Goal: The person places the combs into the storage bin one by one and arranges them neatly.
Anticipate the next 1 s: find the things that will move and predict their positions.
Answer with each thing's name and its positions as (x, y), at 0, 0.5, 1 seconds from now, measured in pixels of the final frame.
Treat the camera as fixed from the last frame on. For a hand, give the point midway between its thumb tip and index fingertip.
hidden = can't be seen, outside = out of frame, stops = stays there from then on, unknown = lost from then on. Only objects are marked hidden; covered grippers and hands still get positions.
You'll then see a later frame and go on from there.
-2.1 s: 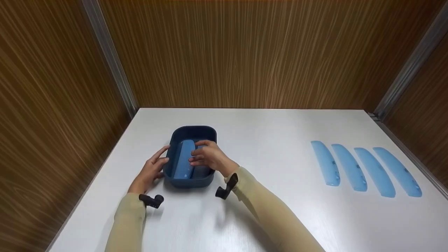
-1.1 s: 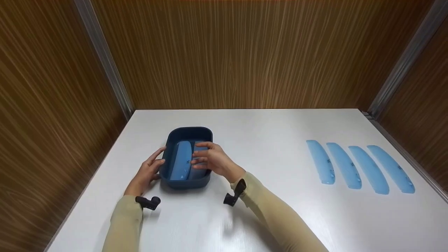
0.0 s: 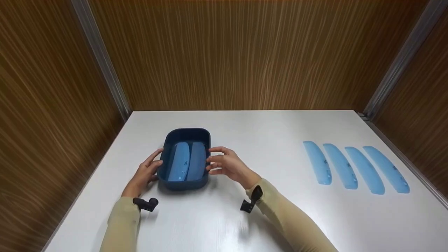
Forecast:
right hand: (213, 152) (219, 154) (229, 153)

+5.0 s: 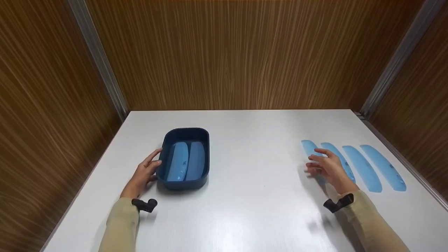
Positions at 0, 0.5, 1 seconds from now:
right hand: (315, 151) (325, 147) (325, 150)

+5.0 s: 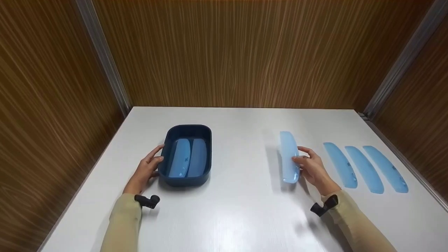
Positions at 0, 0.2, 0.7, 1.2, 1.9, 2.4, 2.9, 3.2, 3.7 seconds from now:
light blue plastic comb: (290, 157) (286, 158) (277, 159) (270, 159) (258, 158) (247, 157) (236, 156) (230, 152) (221, 149)
right hand: (298, 151) (293, 151) (284, 153) (277, 152) (264, 151) (254, 149) (243, 148) (238, 145) (229, 144)

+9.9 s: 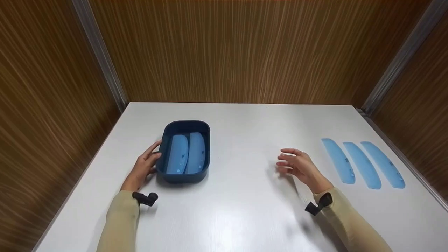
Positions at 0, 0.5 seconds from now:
right hand: (284, 151) (296, 150)

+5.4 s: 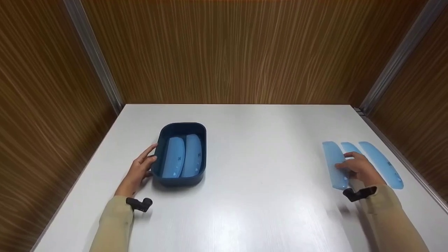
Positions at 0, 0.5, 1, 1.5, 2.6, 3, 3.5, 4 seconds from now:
light blue plastic comb: (336, 165) (335, 162) (330, 156) (323, 152) (305, 152) (296, 152) (287, 152) (277, 154)
right hand: (342, 160) (343, 156) (337, 152) (330, 148) (315, 148) (306, 149) (295, 148) (284, 149)

